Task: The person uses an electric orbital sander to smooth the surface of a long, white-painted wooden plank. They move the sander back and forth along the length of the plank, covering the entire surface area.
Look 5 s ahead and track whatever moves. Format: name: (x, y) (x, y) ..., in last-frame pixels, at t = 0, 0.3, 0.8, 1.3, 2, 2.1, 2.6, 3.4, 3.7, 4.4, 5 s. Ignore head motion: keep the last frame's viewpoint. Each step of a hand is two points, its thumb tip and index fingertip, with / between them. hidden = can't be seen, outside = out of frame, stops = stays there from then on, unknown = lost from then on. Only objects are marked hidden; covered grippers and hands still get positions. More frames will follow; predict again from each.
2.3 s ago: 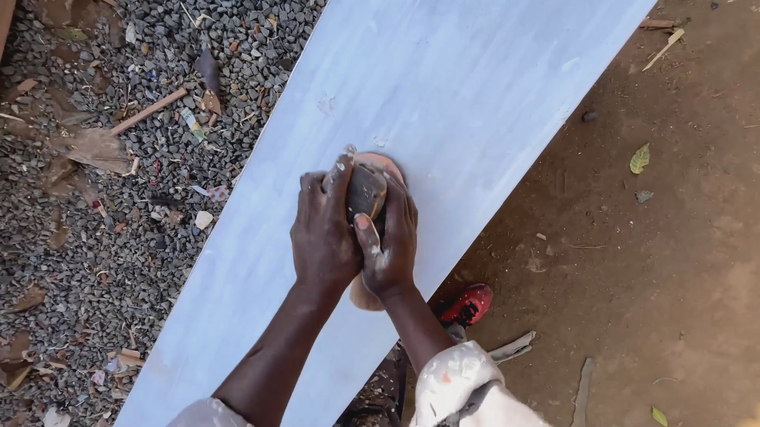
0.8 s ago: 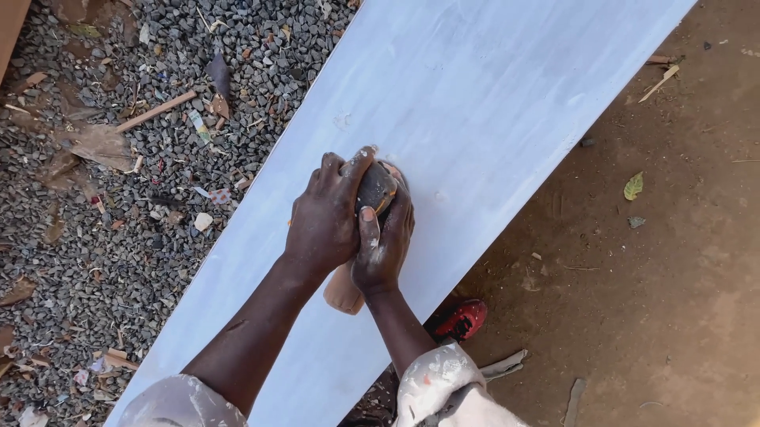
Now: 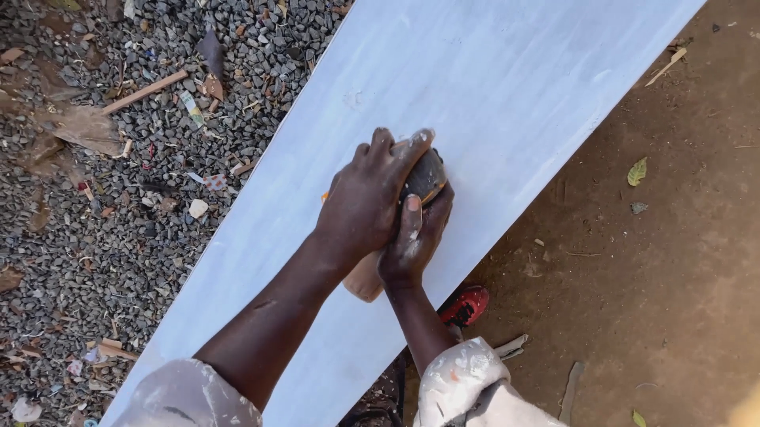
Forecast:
black and orange orbital sander: (411, 199) (382, 158) (383, 145) (341, 190) (323, 95) (326, 84) (336, 98) (316, 118) (321, 155) (320, 102) (349, 106)
left hand: (419, 200)/(431, 132) (386, 160)/(385, 94) (390, 134)/(386, 81) (345, 181)/(327, 133) (322, 81)/(299, 36) (336, 72)/(308, 22) (341, 84)/(326, 33) (322, 107)/(304, 60) (329, 145)/(319, 91) (325, 94)/(309, 45) (352, 101)/(347, 37)
right hand: (416, 195)/(432, 162) (384, 157)/(406, 123) (383, 147)/(390, 120) (344, 188)/(351, 148) (326, 91)/(327, 74) (329, 83)/(331, 62) (339, 99)/(347, 75) (320, 122)/(327, 97) (325, 153)/(344, 124) (322, 106)/(334, 81) (348, 109)/(363, 82)

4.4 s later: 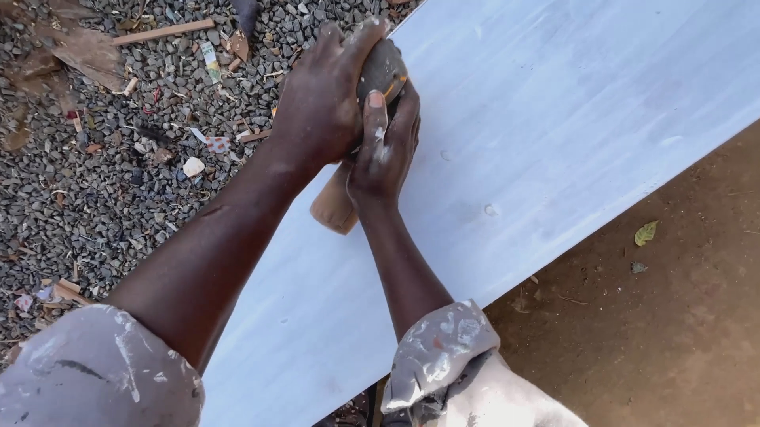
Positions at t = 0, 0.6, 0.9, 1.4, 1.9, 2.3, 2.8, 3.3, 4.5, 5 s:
black and orange orbital sander: (375, 93) (408, 105) (357, 117) (369, 106) (378, 87) (369, 86) (319, 275) (561, 154) outside (558, 284)
left hand: (384, 85)/(379, 25) (409, 100)/(425, 28) (379, 107)/(365, 50) (390, 95)/(380, 36) (402, 83)/(392, 17) (383, 82)/(376, 16) (321, 283)/(303, 229) (541, 172)/(571, 101) (736, 76)/outside (535, 296)/(513, 262)
right hand: (382, 99)/(395, 73) (411, 110)/(429, 83) (360, 122)/(385, 98) (373, 116)/(396, 92) (383, 95)/(404, 72) (373, 90)/(398, 71) (321, 294)/(338, 249) (590, 137)/(596, 97) outside (614, 265)/(584, 227)

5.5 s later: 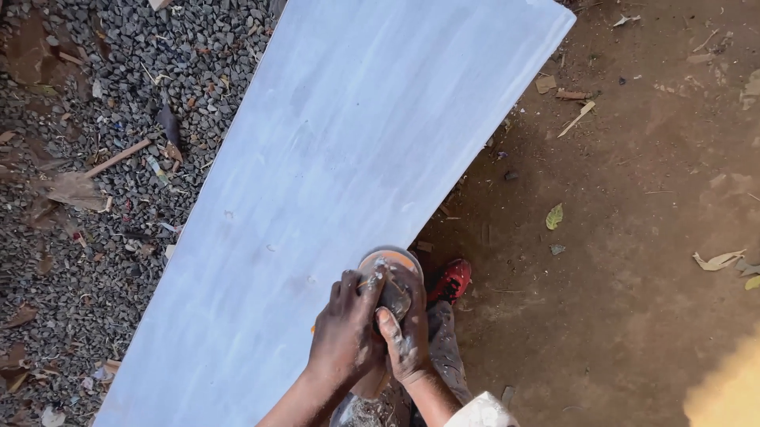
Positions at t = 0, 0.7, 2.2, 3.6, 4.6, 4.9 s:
black and orange orbital sander: (387, 304) (390, 299) (402, 277) (399, 258) (343, 327) (335, 342)
left hand: (382, 319)/(383, 273) (384, 310)/(388, 268) (398, 290)/(399, 241) (391, 263)/(395, 217) (337, 337)/(347, 288) (326, 353)/(335, 308)
right hand: (383, 307)/(396, 269) (388, 296)/(406, 260) (396, 272)/(412, 239) (399, 237)/(402, 216) (339, 322)/(355, 288) (330, 340)/(343, 304)

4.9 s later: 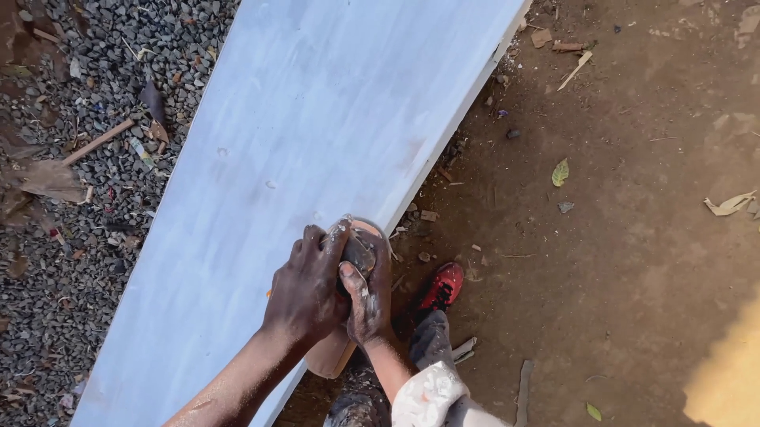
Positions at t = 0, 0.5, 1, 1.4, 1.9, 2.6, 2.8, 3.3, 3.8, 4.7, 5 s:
black and orange orbital sander: (351, 266) (387, 244) (384, 226) (371, 234) (367, 233) (407, 178) (425, 138) (283, 377) (280, 348) (323, 308) (265, 413)
left hand: (341, 279)/(349, 229) (377, 255)/(386, 198) (374, 239)/(376, 174) (364, 249)/(366, 186) (362, 243)/(363, 185) (406, 185)/(403, 125) (436, 133)/(426, 81) (284, 391)/(288, 345) (278, 355)/(282, 315) (327, 308)/(325, 263) outside/(266, 386)
right hand: (346, 257)/(358, 225) (388, 234)/(397, 201) (381, 211)/(382, 182) (361, 219)/(366, 190) (358, 219)/(366, 190) (406, 160)/(398, 149) (423, 125)/(419, 99) (275, 389)/(296, 347) (269, 357)/(288, 314) (317, 312)/(324, 273) outside/(272, 380)

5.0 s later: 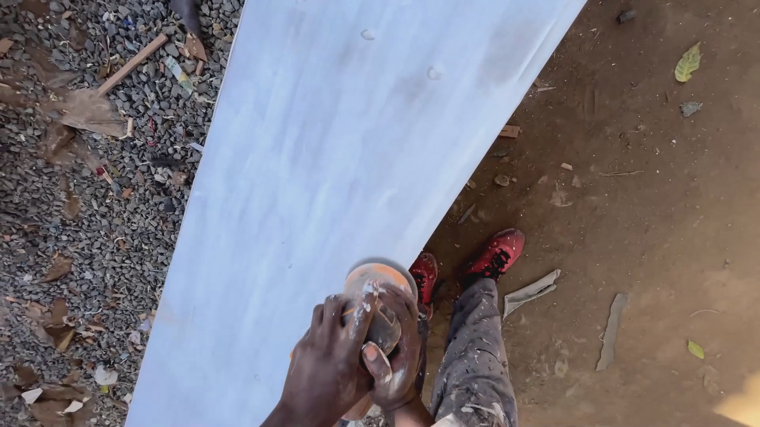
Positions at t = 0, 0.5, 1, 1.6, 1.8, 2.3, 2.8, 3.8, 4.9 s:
black and orange orbital sander: (379, 330) (402, 285) (440, 221) (563, 101) outside (481, 156) (522, 63) (550, 62) (473, 100)
left hand: (367, 356)/(373, 301) (393, 301)/(394, 242) (442, 227)/(436, 166) (551, 110)/(573, 18) outside (476, 159)/(490, 84) (529, 59)/outside (556, 59)/outside (463, 110)/(487, 18)
right hand: (371, 344)/(382, 292) (394, 286)/(399, 242) (440, 214)/(431, 173) (578, 81)/(554, 47) outside (489, 145)/(484, 99) (533, 49)/(526, 9) (573, 46)/(563, 11) (482, 86)/(496, 54)

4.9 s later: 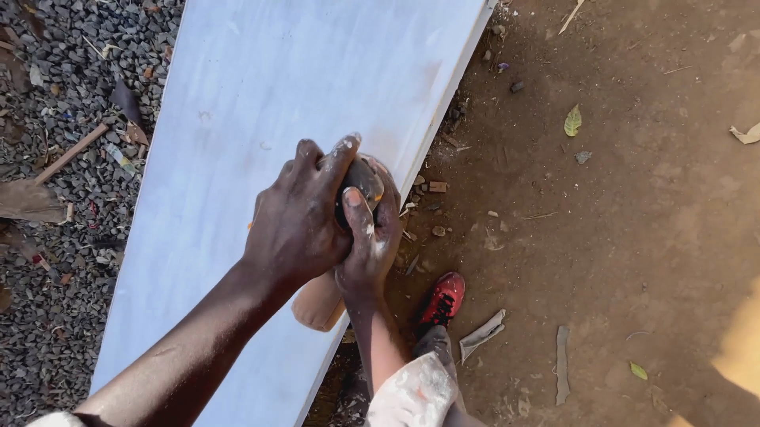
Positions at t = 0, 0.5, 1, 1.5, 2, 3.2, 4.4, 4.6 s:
black and orange orbital sander: (355, 202) (421, 178) (394, 208) (331, 297) (442, 55) (476, 115) (372, 195) (377, 193)
left hand: (349, 210)/(355, 138) (425, 164)/(427, 108) (396, 203)/(392, 146) (330, 303)/(324, 251) (450, 39)/(442, 22) (479, 92)/(481, 42) (375, 192)/(373, 137) (385, 193)/(382, 139)
right hand: (357, 193)/(372, 161) (427, 165)/(420, 129) (392, 205)/(395, 164) (327, 299)/(339, 259) (446, 22)/(426, 3) (483, 90)/(468, 58) (371, 176)/(376, 144) (379, 177)/(383, 144)

